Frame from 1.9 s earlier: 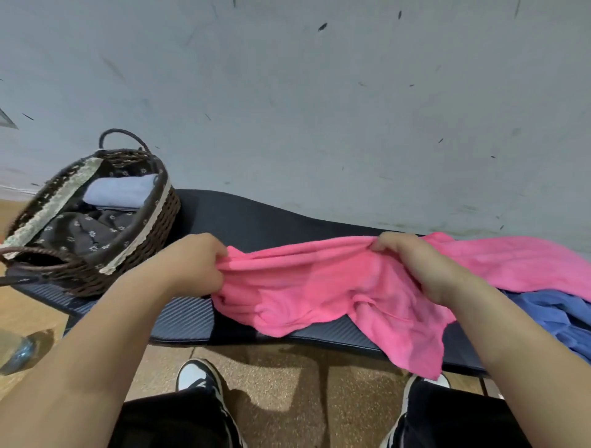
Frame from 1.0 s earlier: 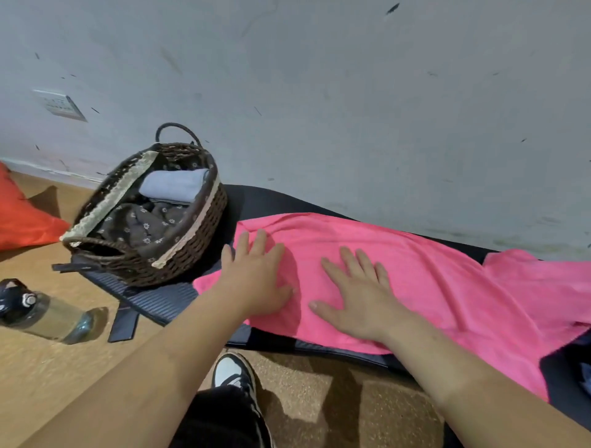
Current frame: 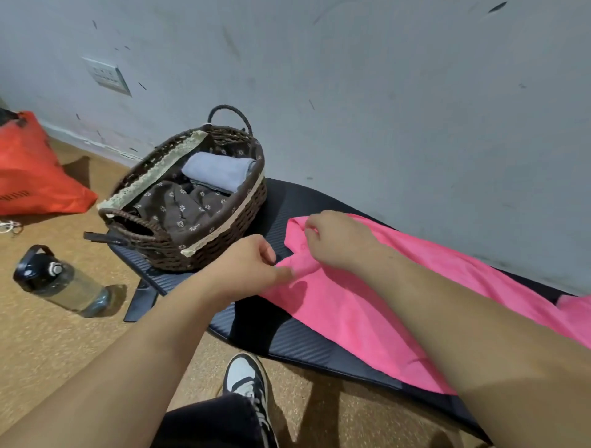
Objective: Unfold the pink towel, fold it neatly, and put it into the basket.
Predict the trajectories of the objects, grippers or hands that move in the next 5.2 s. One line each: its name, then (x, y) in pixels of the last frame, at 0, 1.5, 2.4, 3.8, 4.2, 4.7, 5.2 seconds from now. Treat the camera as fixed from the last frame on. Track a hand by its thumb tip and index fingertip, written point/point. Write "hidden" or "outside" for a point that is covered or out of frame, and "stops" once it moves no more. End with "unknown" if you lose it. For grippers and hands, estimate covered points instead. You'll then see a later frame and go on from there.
pink towel: (406, 323) (423, 304) (423, 304) (465, 324) (423, 318) (447, 321) (478, 333)
pink towel: (577, 312) (577, 312) outside outside stops
left hand: (299, 271)/(273, 266) (325, 290)/(309, 240) (527, 402)/(539, 335) outside (577, 437)/(562, 347) outside outside
right hand: (313, 230)/(313, 237) (362, 278)/(372, 248) outside outside (576, 303)/outside outside outside

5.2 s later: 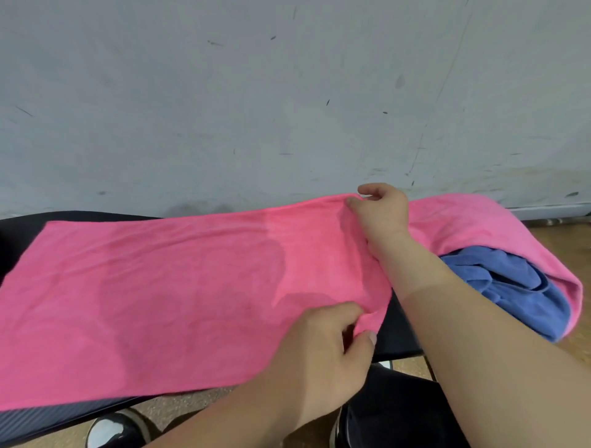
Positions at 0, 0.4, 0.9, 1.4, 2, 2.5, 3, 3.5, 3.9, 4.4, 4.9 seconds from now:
pink towel: (194, 300) (175, 309) (150, 318) (151, 309) (222, 312) (209, 308) (189, 316) (187, 314) (190, 311) (193, 325) (196, 318)
left hand: (372, 329)/(360, 346) (327, 320)/(305, 354) (52, 342)/(22, 382) (161, 367)/(147, 305) (174, 331)/(161, 304) (156, 313)/(136, 331) (82, 339)/(71, 355) (80, 341)/(72, 358) (112, 343)/(102, 333) (150, 315)/(147, 272) (179, 430)/(185, 321)
right hand: (350, 201)/(357, 190) (347, 183)/(350, 170) (119, 203)/(132, 184) (188, 271)/(208, 233) (212, 215)/(224, 201) (207, 194)/(208, 203) (151, 215)/(158, 223) (146, 214)/(159, 216) (189, 228)/(198, 216) (229, 305)/(288, 263) (220, 324)/(234, 274)

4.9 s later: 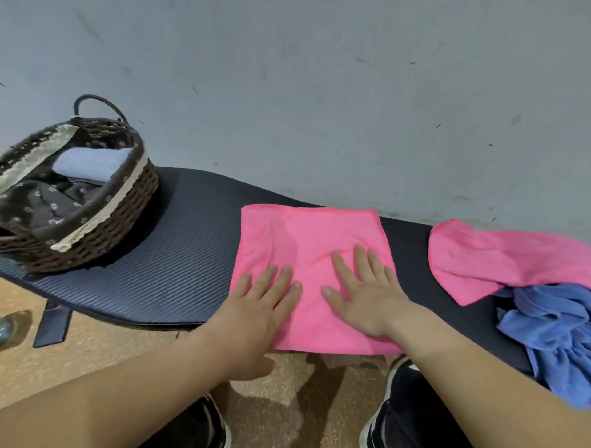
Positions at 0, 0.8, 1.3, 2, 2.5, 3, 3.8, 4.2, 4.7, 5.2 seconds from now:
pink towel: (312, 275) (318, 253) (316, 252) (319, 275) (315, 267) (318, 268) (309, 257) (306, 263) (347, 288) (347, 276)
left hand: (280, 359)/(300, 276) (268, 329)/(286, 302) (277, 319)/(278, 285) (232, 274)/(237, 281) (258, 219)/(262, 222) (264, 217)/(255, 225) (264, 218)/(257, 224) (284, 201)/(277, 208) (370, 262)/(372, 256) (333, 262)/(313, 243)
right hand: (325, 287)/(336, 252) (301, 333)/(301, 269) (304, 296)/(301, 277) (391, 305)/(406, 309) (379, 257)/(382, 265) (394, 251)/(397, 260) (316, 277)/(319, 243) (321, 252)/(329, 250) (378, 239)/(377, 264) (378, 261)/(379, 267)

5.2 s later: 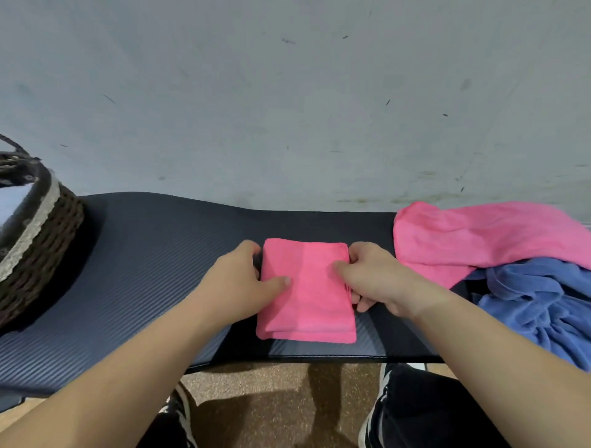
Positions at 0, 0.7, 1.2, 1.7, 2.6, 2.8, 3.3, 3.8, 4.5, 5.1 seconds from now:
pink towel: (307, 289) (292, 294) (321, 303) (321, 279) (286, 289) (258, 289) (103, 226) outside (46, 247) (38, 246)
left hand: (288, 277)/(264, 258) (273, 267)/(261, 266) (325, 281)/(308, 263) (337, 298)/(343, 298) (270, 324)/(285, 289) (231, 316)/(240, 273) (12, 278)/outside outside outside outside
right hand: (338, 267)/(340, 272) (289, 323)/(301, 248) (322, 298)/(327, 281) (343, 271)/(329, 271) (318, 297)/(289, 266) (268, 292)/(264, 282) (36, 230)/(47, 228) outside outside/(14, 248) outside

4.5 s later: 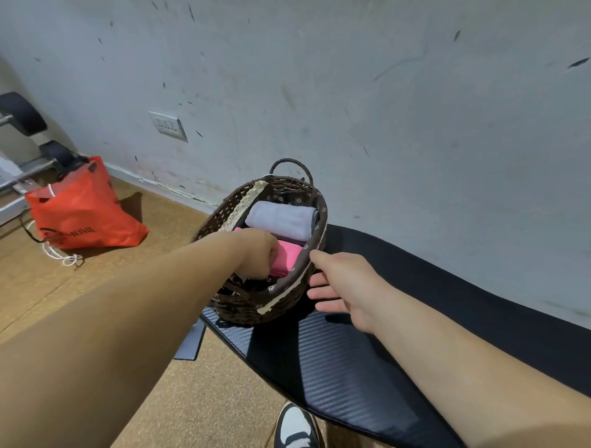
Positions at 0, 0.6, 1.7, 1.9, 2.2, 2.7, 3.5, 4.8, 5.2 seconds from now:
pink towel: (284, 257) (278, 253) (244, 233) (268, 247) stops
left hand: (261, 264)/(265, 265) (278, 254)/(253, 246) (317, 243)/(319, 243) (431, 295)/(429, 294) outside outside outside outside outside
right hand: (311, 255)/(309, 265) (298, 253)/(307, 260) (352, 255)/(348, 264) (450, 312)/(445, 329) outside outside outside outside outside

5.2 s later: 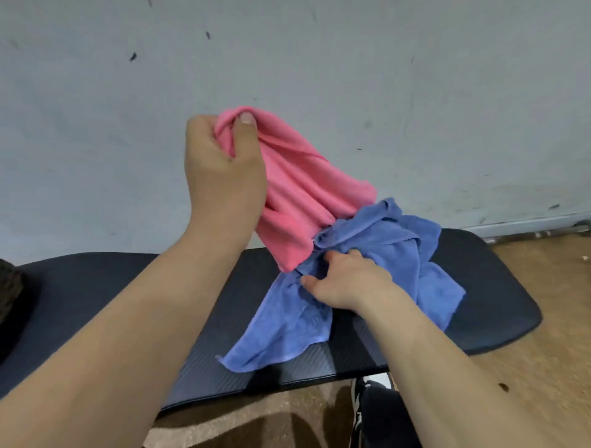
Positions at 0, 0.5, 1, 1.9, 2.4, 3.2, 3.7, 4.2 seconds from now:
pink towel: (295, 185) (196, 327) (189, 314) (182, 354) (151, 341) (162, 347) (179, 340) (185, 337)
blue towel bunch: (374, 263) (367, 278) (433, 279) (288, 298) stops
left hand: (239, 113)/(235, 125) (237, 263)/(231, 270) (278, 277)/(262, 293) (220, 293)/(239, 292) (39, 317)/(80, 288) (65, 292)/(45, 253) (99, 332)/(95, 324) (110, 330)/(117, 296)
right hand: (305, 275)/(326, 263) (282, 272)/(307, 240) (391, 283)/(402, 268) (237, 316)/(204, 296) (222, 290)/(224, 295) (251, 272)/(243, 251) (199, 357)/(206, 299) (177, 328)/(194, 278)

